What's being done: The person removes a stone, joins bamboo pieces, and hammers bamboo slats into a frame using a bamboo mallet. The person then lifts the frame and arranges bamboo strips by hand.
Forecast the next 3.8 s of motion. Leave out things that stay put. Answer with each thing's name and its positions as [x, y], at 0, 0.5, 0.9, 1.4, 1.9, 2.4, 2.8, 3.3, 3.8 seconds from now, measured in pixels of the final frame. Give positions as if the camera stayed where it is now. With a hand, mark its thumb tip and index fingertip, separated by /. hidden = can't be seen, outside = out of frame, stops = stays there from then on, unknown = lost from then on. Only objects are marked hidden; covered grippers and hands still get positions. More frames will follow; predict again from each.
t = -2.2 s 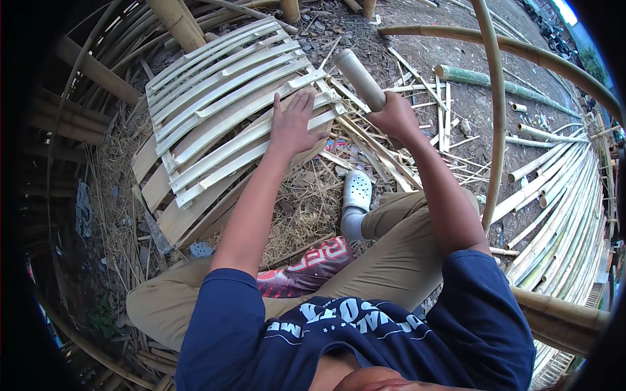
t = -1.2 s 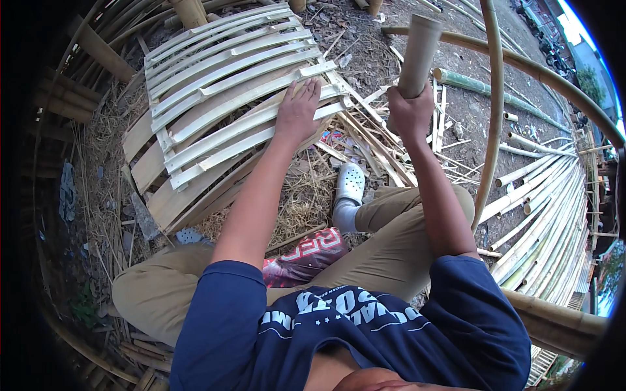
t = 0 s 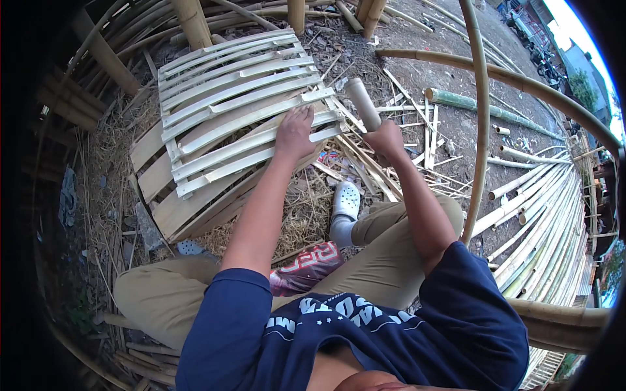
short thick bamboo mallet: [368, 114] [372, 113] [361, 119] [298, 137] [160, 170] [154, 177] [151, 180] [188, 167] [307, 131]
slatted bamboo frame: [246, 108] [246, 108] [246, 108] [246, 108] [251, 95] [241, 79] [233, 70] [247, 90] [254, 99]
left hand: [308, 134]/[312, 102] [307, 132]/[312, 103] [305, 126]/[310, 95] [311, 114]/[306, 110] [153, 147]/[148, 149] [145, 156]/[140, 157] [143, 158]/[140, 159] [195, 145]/[188, 141] [321, 121]/[311, 113]
right hand: [368, 133]/[376, 131] [372, 133]/[381, 128] [365, 134]/[373, 128] [310, 148]/[319, 124] [316, 118]/[318, 124] [335, 49]/[330, 53] [335, 34]/[324, 35] [325, 105]/[321, 113] [316, 154]/[319, 137]

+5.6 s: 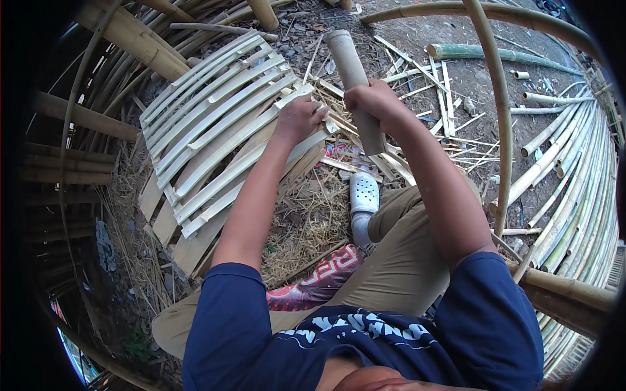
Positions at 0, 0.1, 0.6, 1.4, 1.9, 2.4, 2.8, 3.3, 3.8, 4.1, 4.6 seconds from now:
short thick bamboo mallet: [357, 92] [361, 91] [369, 83] [363, 87] [355, 119] [355, 124] [360, 115] [359, 118] [355, 121] [357, 122] [368, 106]
left hand: [326, 111]/[318, 111] [328, 113]/[319, 107] [310, 111]/[301, 99] [314, 127]/[305, 115] [311, 118]/[296, 93] [310, 115]/[258, 88] stops
right hand: [349, 103]/[351, 100] [352, 101]/[354, 97] [356, 90]/[362, 88] [353, 96]/[360, 90] [360, 143]/[370, 130] [362, 146]/[371, 131] [368, 142]/[379, 127] [370, 139]/[377, 125] [361, 123]/[372, 111] [365, 139]/[374, 126] [362, 134]/[372, 124]

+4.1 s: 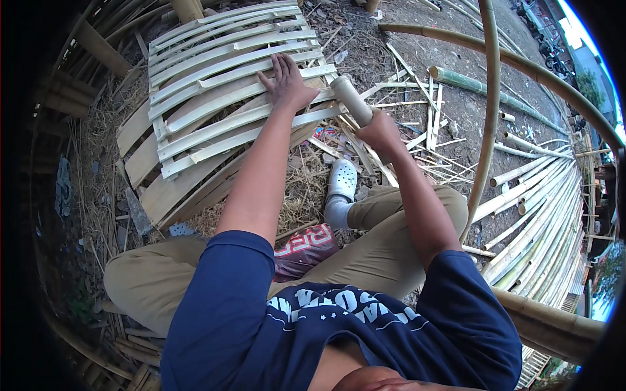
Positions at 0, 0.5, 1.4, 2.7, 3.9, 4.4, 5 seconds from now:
short thick bamboo mallet: [359, 109] [372, 98] [391, 73] [368, 113] [353, 123] [302, 85] [136, 190]
left hand: [314, 90]/[281, 54] [313, 90]/[279, 56] [311, 90]/[279, 57] [299, 71]/[275, 54] [289, 68]/[268, 51] [321, 76]/[316, 75] [142, 168]/[137, 153]
right hand: [363, 126]/[372, 117] [362, 120]/[370, 115] [371, 96]/[382, 89] [360, 145]/[375, 134] [357, 156]/[372, 148] [303, 135]/[326, 111] [328, 114]/[348, 117]

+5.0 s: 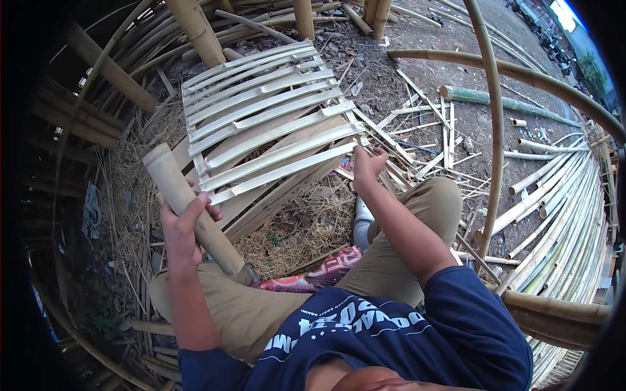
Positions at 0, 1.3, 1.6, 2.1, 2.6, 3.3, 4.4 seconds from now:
short thick bamboo mallet: [196, 213] [218, 221] [217, 222] [205, 232] [178, 241] [174, 225] [171, 224]
slatted bamboo frame: [269, 117] [274, 117] [276, 115] [247, 94] [208, 63] [186, 56] [432, 48]
left hand: [203, 195]/[194, 182] [233, 215]/[224, 199] [233, 217]/[224, 199] [225, 229]/[215, 206] [195, 240]/[187, 214] [187, 219]/[181, 203] [178, 211]/[172, 195]
right hand: [356, 145]/[374, 146] [354, 133]/[370, 136] [346, 135]/[343, 133] [325, 56]/[318, 62] outside outside unknown

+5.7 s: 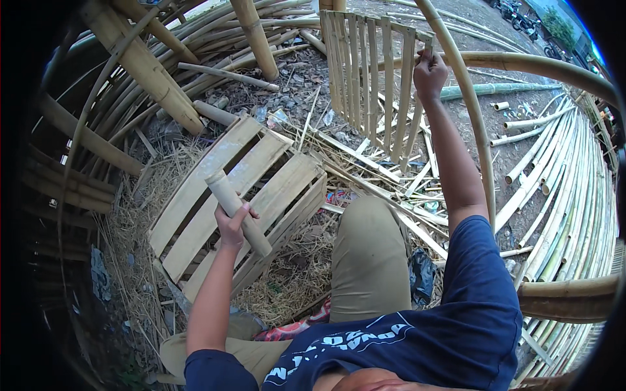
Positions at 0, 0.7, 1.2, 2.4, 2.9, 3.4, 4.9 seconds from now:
short thick bamboo mallet: [238, 213] [242, 219] [267, 185] [317, 140] [316, 140] [317, 140] [322, 138]
slatted bamboo frame: [374, 83] [345, 72] [358, 83] [354, 104] stops
pair of flat bamboo strips: hidden [419, 128] hidden [426, 136] [424, 137] [424, 137] [381, 124]
left hand: [248, 206]/[240, 195] [238, 216]/[236, 202] [269, 179]/[267, 165] [320, 130]/[325, 124] [319, 129]/[323, 123] [320, 128]/[323, 122] [327, 125]/[330, 121]
right hand: [423, 49]/[417, 54] [386, 60]/[385, 60] [400, 80]/[406, 79] [429, 178]/[437, 178] [427, 177]/[434, 176] [423, 175]/[423, 177] [373, 151]/[382, 155]

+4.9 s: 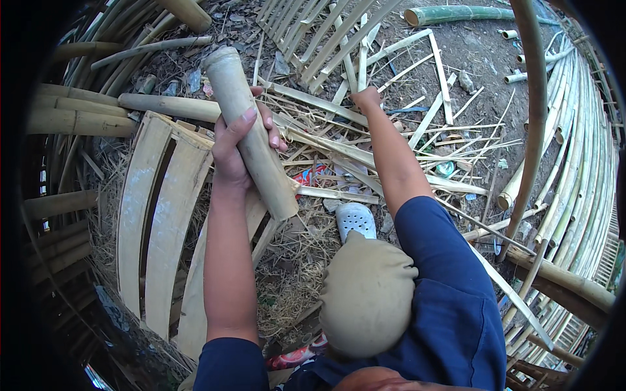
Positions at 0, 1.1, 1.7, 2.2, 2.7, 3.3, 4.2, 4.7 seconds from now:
short thick bamboo mallet: [249, 134] [224, 145] [225, 144] [228, 143] [228, 144] [225, 142] [229, 140] hidden
pair of flat bamboo strips: [356, 61] [369, 140] [371, 145] [387, 173] [330, 190] [338, 192] stops
flat pale bamboo strip: [431, 111] [431, 111] [431, 111] [431, 111] [431, 111] [416, 111] [372, 144] [332, 168]
flat pale bamboo strip: [442, 76] [442, 76] [442, 76] [442, 76] [442, 76] [442, 76] [395, 78] [344, 82]
left hand: [250, 111]/[261, 89] [190, 120]/[214, 99] [195, 116]/[216, 95] [195, 113]/[218, 93] [200, 114]/[221, 93] [195, 115]/[216, 94] [201, 111]/[222, 93] unknown
right hand: [350, 94]/[362, 97] [353, 140]/[375, 124] [365, 152]/[381, 133] [388, 194]/[401, 182] [344, 220]/[354, 197] [400, 131]/[405, 138] [361, 164]/[362, 158] [320, 219]/[327, 202]

